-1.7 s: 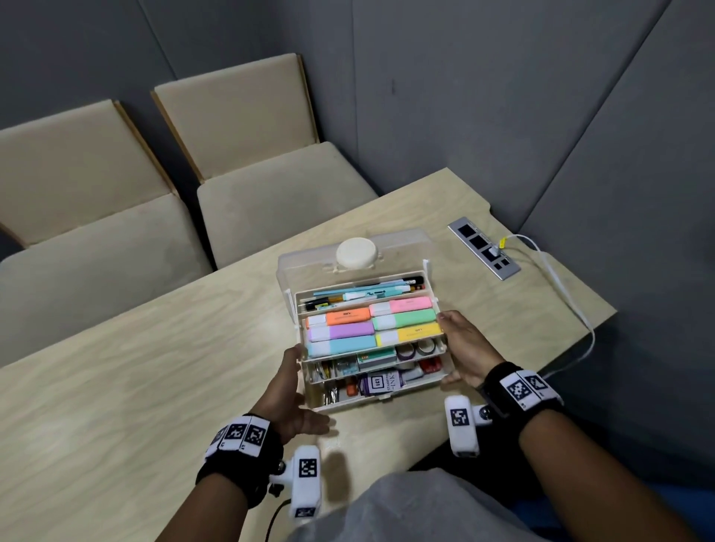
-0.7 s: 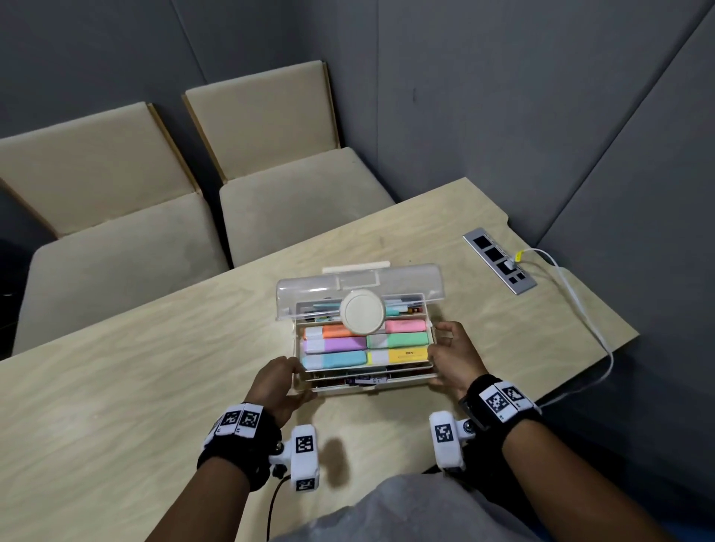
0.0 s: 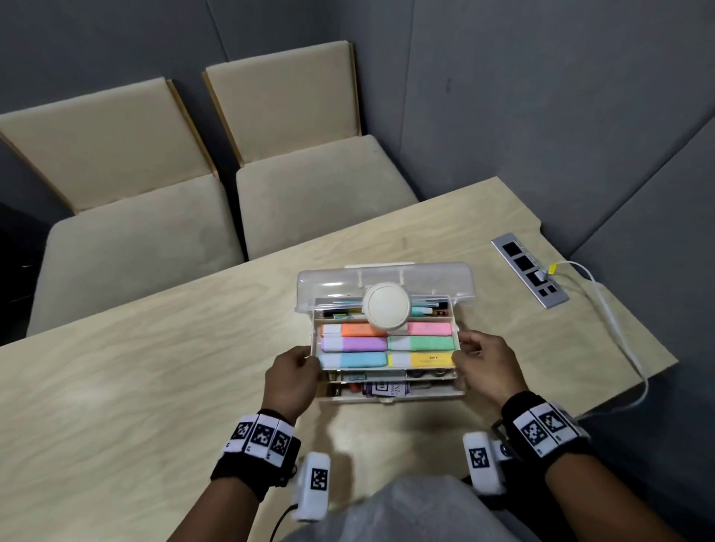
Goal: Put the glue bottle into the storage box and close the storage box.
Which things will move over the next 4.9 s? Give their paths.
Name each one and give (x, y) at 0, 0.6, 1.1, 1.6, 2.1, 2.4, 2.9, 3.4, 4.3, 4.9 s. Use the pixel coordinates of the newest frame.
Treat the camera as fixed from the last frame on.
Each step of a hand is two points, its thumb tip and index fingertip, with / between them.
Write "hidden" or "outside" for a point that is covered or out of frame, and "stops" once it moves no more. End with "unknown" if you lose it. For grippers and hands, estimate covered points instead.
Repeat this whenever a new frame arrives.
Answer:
tiered plastic storage box with clear lid: (387, 338) (386, 338) (383, 330) (373, 323) (374, 319) (376, 321) (380, 325) stops
left hand: (314, 363)/(322, 368) (316, 377)/(308, 369) (313, 330)/(317, 328) (308, 297)/(301, 279) (305, 296)/(302, 277) (304, 296)/(301, 276) (308, 303)/(301, 283) (311, 306)/(299, 286) (339, 383)/(292, 307) (340, 387)/(294, 308)
right hand: (456, 356)/(448, 341) (455, 361)/(448, 348) (438, 326)/(447, 319) (360, 349)/(371, 329) (303, 340)/(313, 311) (309, 329)/(331, 316) (310, 332)/(330, 308) (313, 328)/(340, 314) (316, 315)/(349, 324) (320, 314)/(341, 316)

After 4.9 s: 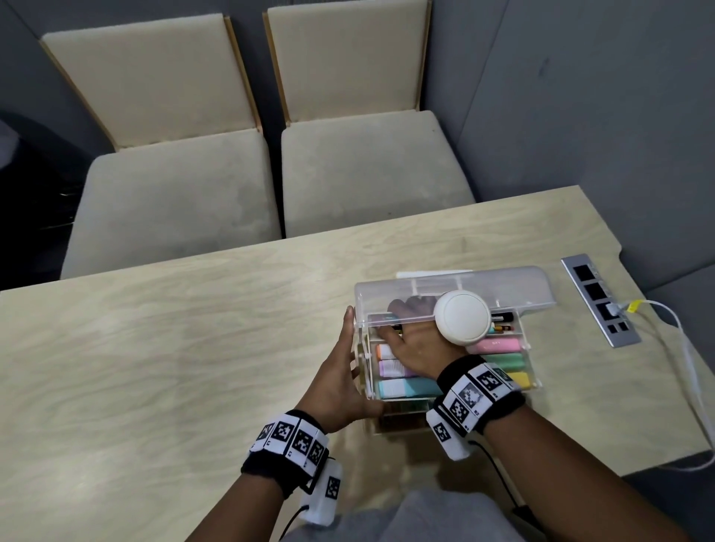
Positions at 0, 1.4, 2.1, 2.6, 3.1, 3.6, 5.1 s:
tiered plastic storage box with clear lid: (449, 346) (450, 363) (453, 379) (453, 375) (447, 355) (443, 344) (445, 338)
left hand: (392, 406)/(351, 308) (386, 404)/(367, 349) (353, 406)/(363, 355) (379, 372)/(382, 362) (381, 384)/(377, 358) (380, 358)/(384, 336) (352, 344)/(353, 327)
right hand: (379, 321)/(397, 324) (455, 355)/(457, 307) (468, 418)/(463, 377) (463, 381)/(460, 331) (446, 295)/(448, 265) (440, 248)/(439, 234) (374, 351)/(396, 327)

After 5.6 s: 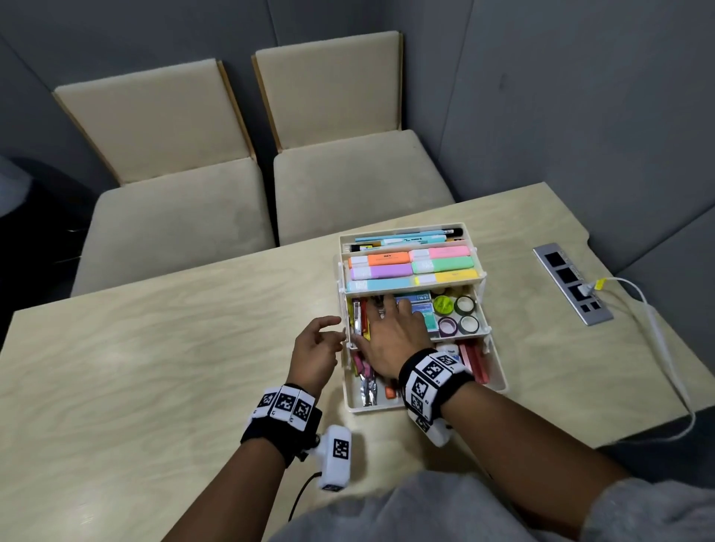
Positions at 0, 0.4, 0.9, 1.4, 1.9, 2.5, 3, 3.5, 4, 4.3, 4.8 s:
small gray date stamp: hidden hidden (379, 315) (382, 324) (443, 325) (401, 339) (429, 331) (419, 330) (384, 324) (384, 325) (413, 331)
left hand: (337, 337)/(342, 321) (338, 343)/(345, 330) (350, 349)/(355, 333) (353, 346)/(359, 329) (393, 340)/(389, 329) (373, 341)/(374, 337) (394, 336)/(390, 333) (392, 345)/(388, 336) (359, 331)/(359, 323) (365, 333)/(365, 327) (372, 331)/(392, 316)
right hand: (354, 333)/(373, 302) (360, 330)/(370, 308) (391, 335)/(383, 330) (378, 328)/(376, 316) (448, 342)/(455, 336) (406, 353)/(406, 348) (433, 345)/(436, 338) (426, 344)/(430, 337) (388, 353)/(389, 350) (390, 352)/(389, 345) (434, 329)/(432, 321)

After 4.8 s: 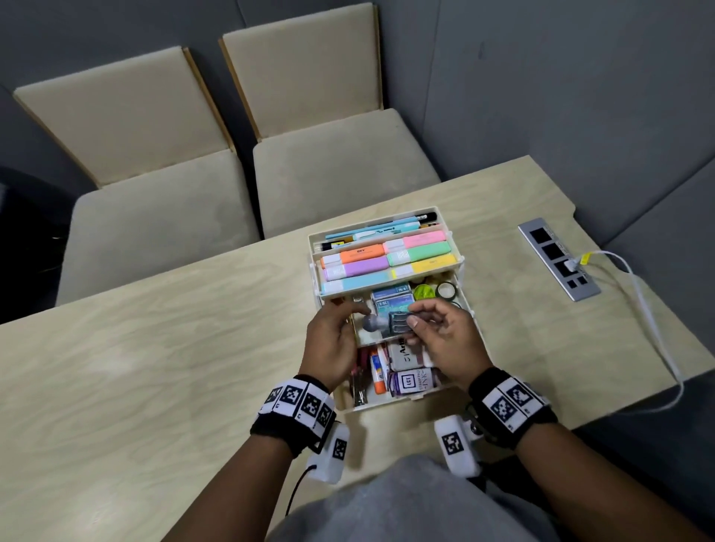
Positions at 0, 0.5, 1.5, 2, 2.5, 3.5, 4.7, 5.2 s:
small gray date stamp: (390, 323) (441, 336) (431, 327) (421, 324) (406, 328) hidden hidden hidden
small white staple remover: hidden hidden hidden hidden (365, 320) (312, 325) hidden hidden
left hand: (347, 326)/(368, 310) (370, 313)/(358, 302) (375, 321)/(363, 312) (376, 324)/(363, 317) (370, 334)/(359, 315) (325, 339)/(324, 327) (322, 347)/(332, 314) (322, 350)/(326, 319)
right hand: (412, 319)/(409, 311) (443, 307)/(432, 310) (419, 344)/(426, 312) (422, 339)/(427, 307) (398, 344)/(413, 323) (352, 335)/(353, 333) (361, 309)/(356, 315) (357, 306)/(354, 316)

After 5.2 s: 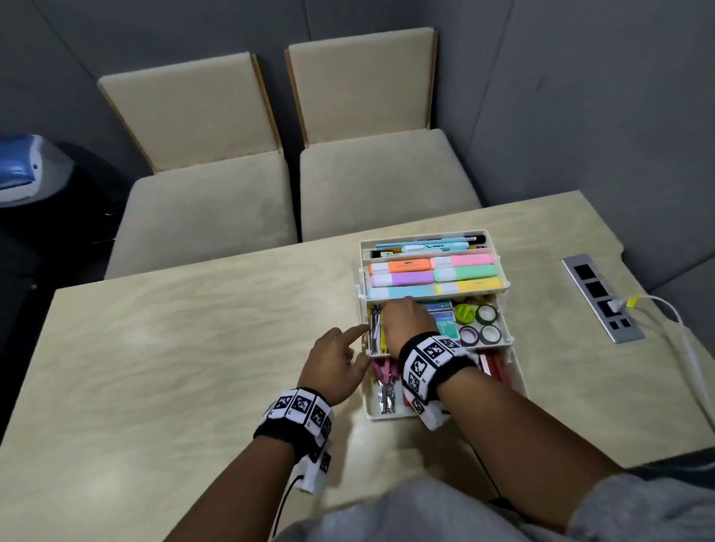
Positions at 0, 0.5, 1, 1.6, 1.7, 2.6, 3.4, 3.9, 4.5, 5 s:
small gray date stamp: hidden hidden hidden (414, 322) (413, 320) (395, 315) (397, 317) (403, 321) stops
small white staple remover: hidden hidden hidden hidden hidden hidden hidden hidden (401, 337) (432, 326)
left hand: (363, 354)/(369, 324) (368, 357)/(373, 332) (370, 352)/(375, 320) (375, 350)/(386, 329) (372, 349)/(383, 327) (370, 358)/(374, 358) (370, 358)/(374, 355) (368, 357)/(377, 345) (406, 350)/(394, 320) (391, 329)/(404, 321)
right hand: (401, 316)/(396, 325) (408, 331)/(401, 329) (383, 325)/(387, 315) (401, 321)/(409, 303) (400, 322)/(410, 311) (394, 319)/(400, 322) (391, 318)/(403, 323) (414, 339)/(403, 328) (409, 344)/(414, 335) (440, 322)/(439, 315)

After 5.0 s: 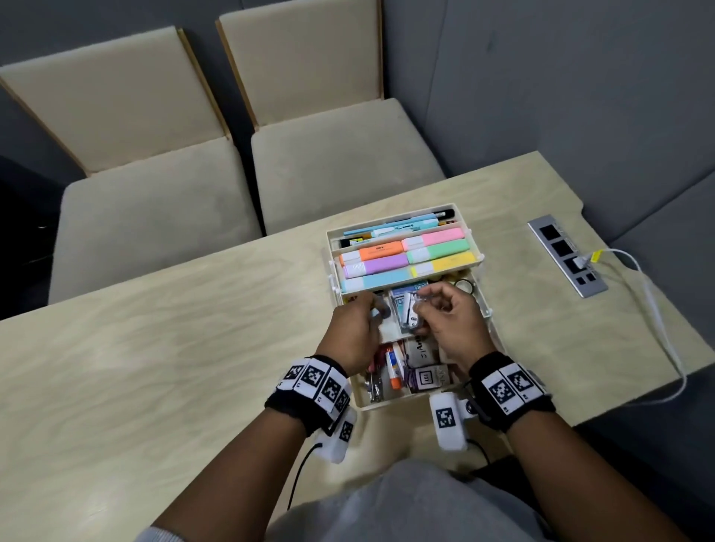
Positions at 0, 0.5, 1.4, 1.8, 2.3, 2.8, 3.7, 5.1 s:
tiered plastic storage box with clear lid: (411, 302) (411, 302) (412, 307) (415, 307) (421, 311) (422, 327) (429, 356) (380, 299)
small white staple remover: (411, 311) (421, 337) hidden hidden hidden hidden hidden hidden
left hand: (370, 320)/(383, 310) (372, 332)/(378, 322) (333, 271)/(337, 272) (342, 277)/(352, 262) (337, 288)/(346, 277) (334, 301)/(349, 321) (338, 334)/(350, 339) (317, 307)/(325, 317)
right hand: (418, 305)/(417, 299) (427, 333)/(430, 325) (420, 313)/(427, 323) (473, 230)/(458, 239) (473, 236)/(464, 238) (499, 261)/(483, 284) (534, 316)/(510, 323) (453, 288)/(451, 293)

